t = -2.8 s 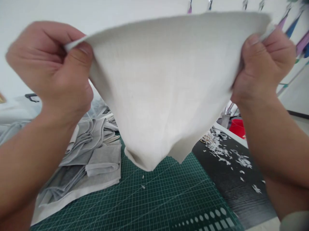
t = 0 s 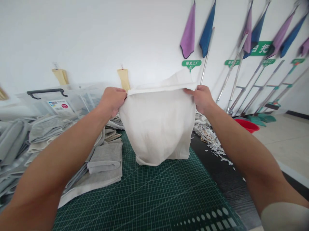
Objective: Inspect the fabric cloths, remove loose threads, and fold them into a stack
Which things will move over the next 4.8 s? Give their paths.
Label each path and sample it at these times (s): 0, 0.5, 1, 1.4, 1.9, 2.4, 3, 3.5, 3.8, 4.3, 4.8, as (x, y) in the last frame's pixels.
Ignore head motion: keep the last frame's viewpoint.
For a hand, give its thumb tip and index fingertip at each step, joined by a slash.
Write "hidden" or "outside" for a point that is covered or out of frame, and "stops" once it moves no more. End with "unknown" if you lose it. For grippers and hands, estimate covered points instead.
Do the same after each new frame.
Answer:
white cloth: (159, 123) (158, 116) (155, 119) (155, 104) (160, 186) (160, 185) (164, 183) (163, 183) stops
left hand: (129, 97)/(129, 94) (116, 93)/(118, 87) (120, 96)/(124, 95) (102, 90)/(109, 88) unknown

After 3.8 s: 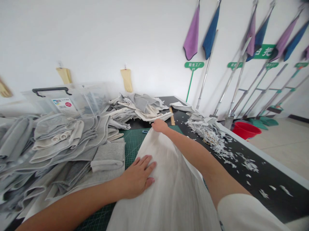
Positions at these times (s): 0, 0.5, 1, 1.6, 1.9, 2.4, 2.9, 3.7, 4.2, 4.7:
white cloth: (165, 183) (165, 182) (167, 181) (166, 182) (166, 183) (166, 181) (166, 182) (168, 178) stops
right hand: (153, 124)/(155, 126) (156, 122)/(160, 123) (183, 155)/(185, 150) (201, 142)/(201, 144) (188, 145)/(185, 139) (175, 164)/(178, 154) (179, 162)/(180, 150) (177, 158)/(176, 145) (179, 153)/(177, 143) (180, 134)/(183, 126)

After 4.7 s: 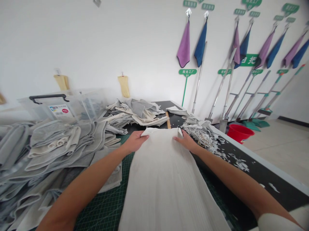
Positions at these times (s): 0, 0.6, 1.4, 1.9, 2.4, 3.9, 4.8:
white cloth: (165, 180) (164, 177) (166, 182) (168, 207) (166, 208) (161, 195) (158, 191)
left hand: (149, 136)/(152, 136) (145, 136)/(149, 133) (131, 152)/(138, 148) (111, 224)/(134, 213) outside (142, 185)/(141, 177) (134, 175)/(130, 174)
right hand: (175, 137)/(178, 130) (180, 132)/(178, 129) (193, 147)/(194, 147) (228, 230)/(223, 226) unknown

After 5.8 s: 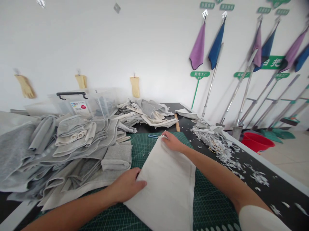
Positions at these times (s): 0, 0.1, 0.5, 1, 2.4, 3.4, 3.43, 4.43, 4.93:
white cloth: (165, 183) (168, 180) (169, 179) (173, 185) (167, 183) (162, 158) (163, 158) (150, 152) (112, 138)
left hand: (144, 182)/(143, 179) (145, 184)/(147, 179) (144, 181)/(147, 163) (134, 215)/(155, 189) (155, 160)/(153, 151) (148, 158)/(153, 141) (149, 159)/(154, 142) (136, 146)/(141, 138) unknown
right hand: (164, 138)/(162, 136) (165, 135)/(164, 134) (169, 135)/(167, 132) (165, 137)/(164, 136) (158, 162)/(151, 148) (177, 149)/(174, 147) (177, 148)/(174, 146) (172, 145)/(171, 147) (169, 151)/(168, 155)

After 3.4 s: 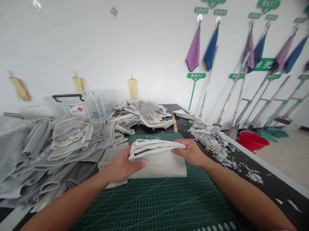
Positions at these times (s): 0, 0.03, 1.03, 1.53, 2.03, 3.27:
white cloth: (158, 159) (159, 159) (147, 154) (109, 140) (75, 127) (71, 128)
left hand: (145, 160)/(149, 143) (145, 160)/(150, 143) (133, 148)/(138, 140) unknown
right hand: (173, 150)/(170, 148) (173, 149)/(170, 147) (169, 146)/(167, 148) (165, 152)/(165, 156) (163, 160)/(163, 165) (164, 162)/(164, 165)

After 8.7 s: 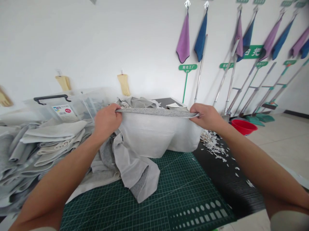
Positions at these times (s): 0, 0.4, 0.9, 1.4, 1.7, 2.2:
light gray cloth: (158, 132) (151, 135) (153, 134) (154, 138) (155, 148) (152, 160)
left hand: (118, 112)/(120, 109) (110, 113)/(115, 108) (112, 113)/(113, 113) (117, 120)/(119, 124) (136, 129)/(131, 139) (151, 147)/(150, 153)
right hand: (190, 116)/(192, 116) (186, 137)/(182, 132) (193, 123)/(194, 124) (189, 123)/(190, 128) (170, 131)/(175, 141) (156, 150)/(158, 154)

